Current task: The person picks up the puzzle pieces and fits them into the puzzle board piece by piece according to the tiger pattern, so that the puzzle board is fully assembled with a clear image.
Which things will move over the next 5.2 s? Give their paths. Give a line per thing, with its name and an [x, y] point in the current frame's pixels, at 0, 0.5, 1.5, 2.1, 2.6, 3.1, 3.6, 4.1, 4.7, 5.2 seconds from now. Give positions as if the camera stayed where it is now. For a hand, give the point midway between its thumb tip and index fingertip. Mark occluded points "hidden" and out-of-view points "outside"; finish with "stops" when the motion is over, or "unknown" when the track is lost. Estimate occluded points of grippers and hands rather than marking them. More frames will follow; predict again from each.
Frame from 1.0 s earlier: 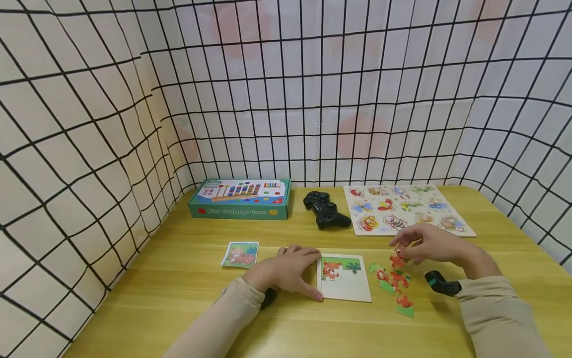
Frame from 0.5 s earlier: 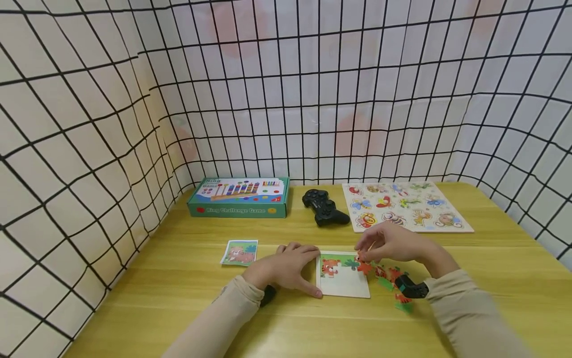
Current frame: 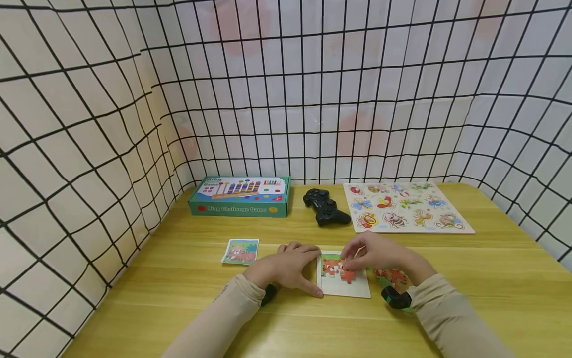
green corner puzzle piece: [378, 269] [378, 269] [378, 269] [378, 269] [378, 269] [376, 266] [376, 266] [374, 264] [369, 263] [352, 276]
right hand: [347, 263] [343, 262] [344, 272] [349, 259] [379, 262] [378, 266] [378, 266] [376, 263] [368, 257] [351, 268]

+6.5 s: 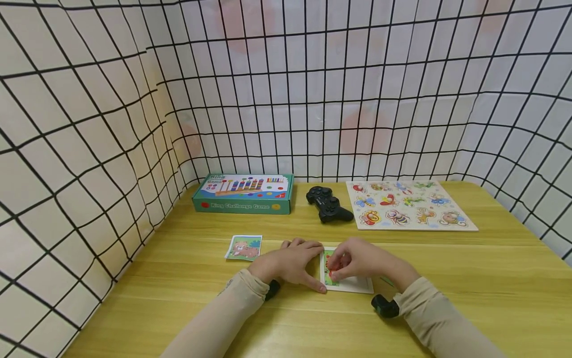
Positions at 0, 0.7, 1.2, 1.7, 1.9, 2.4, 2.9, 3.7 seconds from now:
right hand: [334, 273] [334, 276] [335, 275] [355, 253] [367, 249] [396, 261] [410, 271] [408, 272]

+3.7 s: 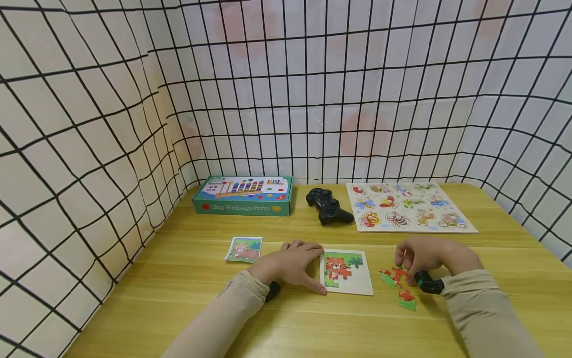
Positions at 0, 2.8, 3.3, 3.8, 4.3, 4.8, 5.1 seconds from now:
orange tiger back puzzle piece: [400, 273] [357, 271] stops
right hand: [408, 273] [358, 271] stops

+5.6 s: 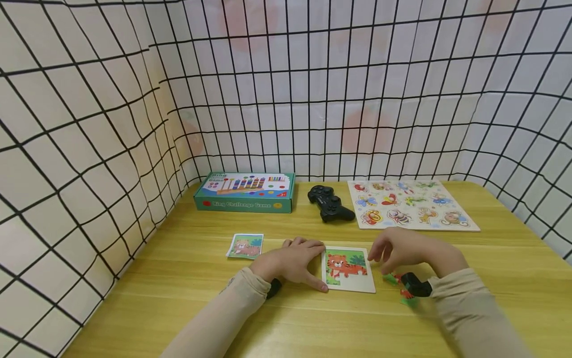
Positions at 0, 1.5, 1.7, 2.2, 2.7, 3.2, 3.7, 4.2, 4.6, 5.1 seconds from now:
tiger legs and grass puzzle piece: [391, 278] [385, 267] [382, 265] [369, 263] [354, 275] [345, 277] stops
right hand: [378, 268] [388, 269] [384, 265] [371, 263] [356, 274] [348, 275] [347, 278] [347, 280] [349, 280] [355, 274]

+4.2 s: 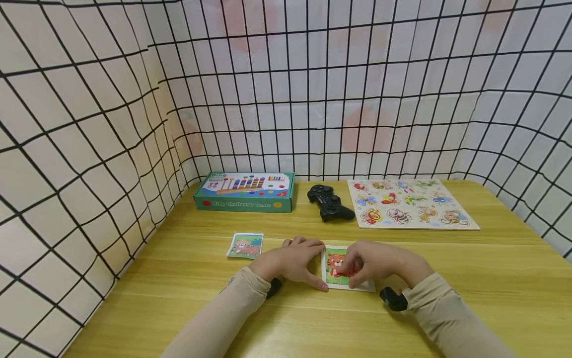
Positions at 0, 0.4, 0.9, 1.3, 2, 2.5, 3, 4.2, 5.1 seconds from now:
tiger hind leg corner puzzle piece: [408, 296] [408, 296] [408, 296] [408, 296] [406, 294] [402, 289] [392, 265] [362, 277] [360, 277]
right hand: [347, 279] [349, 279] [354, 274] [401, 285] [413, 297] [410, 290] [394, 268] [364, 279] [362, 280]

